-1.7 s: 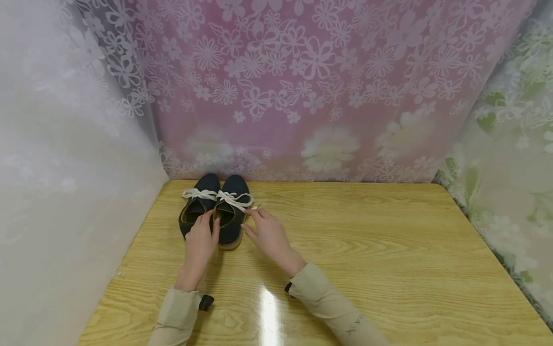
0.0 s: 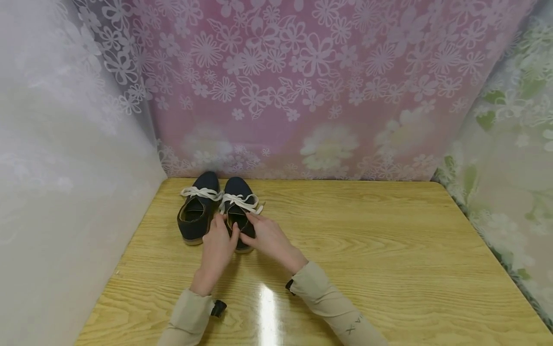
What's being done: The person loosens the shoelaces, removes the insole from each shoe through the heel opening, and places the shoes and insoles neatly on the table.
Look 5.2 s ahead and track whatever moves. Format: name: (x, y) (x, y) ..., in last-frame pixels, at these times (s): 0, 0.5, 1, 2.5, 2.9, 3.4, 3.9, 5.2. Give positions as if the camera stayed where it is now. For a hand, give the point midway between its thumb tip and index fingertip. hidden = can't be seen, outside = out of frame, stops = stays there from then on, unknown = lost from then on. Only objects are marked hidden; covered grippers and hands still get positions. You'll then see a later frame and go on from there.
navy canvas shoe: (240, 213) (240, 213) (242, 214) (247, 217) (248, 218) (249, 219) (251, 220) (263, 228)
white shoelace: (239, 201) (240, 201) (242, 203) (247, 209) (249, 211) (251, 213) (252, 215) (263, 222)
left hand: (237, 219) (233, 199) (239, 201) (246, 212) (249, 214) (250, 213) (248, 218) (259, 230)
right hand: (249, 223) (244, 220) (248, 220) (261, 226) (264, 228) (269, 229) (271, 230) (289, 234)

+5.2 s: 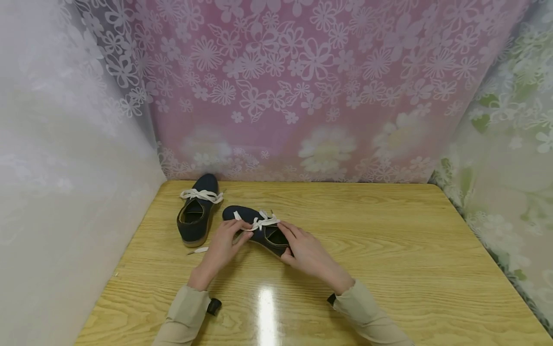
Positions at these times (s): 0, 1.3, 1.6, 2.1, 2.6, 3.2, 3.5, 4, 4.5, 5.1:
navy canvas shoe: (262, 230) (264, 231) (264, 232) (268, 234) (272, 236) (278, 239) (279, 240) (283, 242) (286, 245) (291, 249)
white shoelace: (262, 223) (265, 225) (266, 226) (271, 228) (275, 231) (280, 232) (282, 235) (285, 238) (288, 241) (293, 246)
right hand: (288, 235) (282, 233) (283, 232) (288, 233) (292, 235) (299, 236) (301, 237) (304, 239) (308, 242) (313, 246)

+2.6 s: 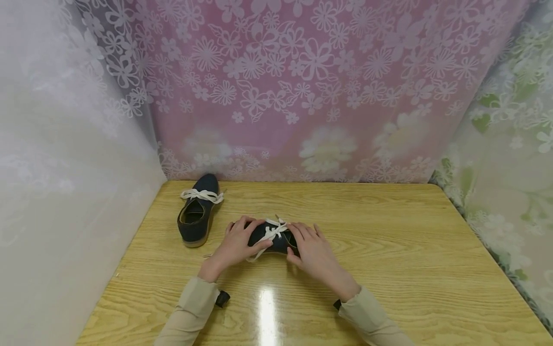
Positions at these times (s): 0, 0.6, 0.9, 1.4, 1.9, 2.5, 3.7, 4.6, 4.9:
navy canvas shoe: (273, 236) (278, 239) (280, 241) (284, 242) (287, 245) (292, 250) (294, 253) stops
white shoelace: (276, 231) (281, 233) (282, 235) (286, 238) (289, 241) (294, 246) stops
left hand: (273, 231) (279, 233) (281, 234) (283, 237) (287, 240) (292, 244) (294, 247) (297, 244) (298, 246)
right hand: (293, 235) (300, 237) (301, 237) (305, 239) (308, 242) (314, 247) (315, 249) (308, 239) (308, 239)

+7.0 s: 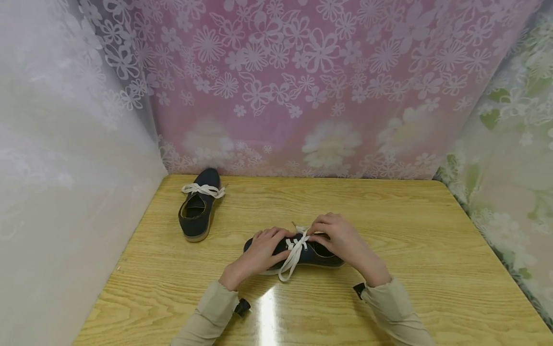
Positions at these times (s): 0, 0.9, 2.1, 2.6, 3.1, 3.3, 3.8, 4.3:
right hand: (313, 238) (323, 222) (323, 230) (327, 232) (312, 240) (313, 239) (331, 224) (320, 238)

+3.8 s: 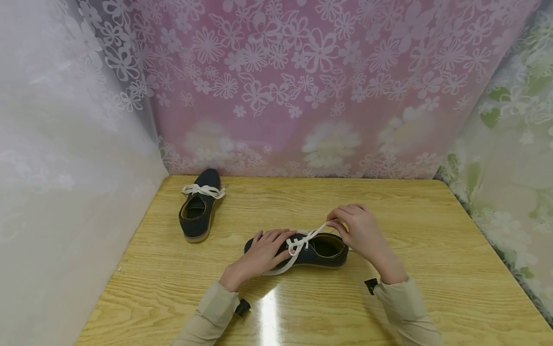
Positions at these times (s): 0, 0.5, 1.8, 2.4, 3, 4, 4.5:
right hand: (332, 224) (321, 238) (321, 237) (312, 240) (329, 229) (341, 222) (351, 217)

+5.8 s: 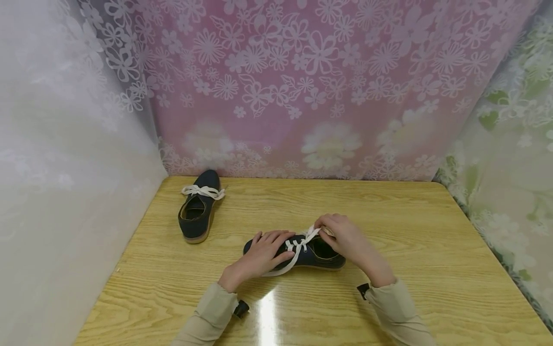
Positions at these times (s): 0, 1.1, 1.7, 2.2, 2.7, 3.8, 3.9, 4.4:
white shoelace: (302, 243) (301, 245) (298, 255) stops
right hand: (321, 230) (317, 232) (309, 236) (308, 241) stops

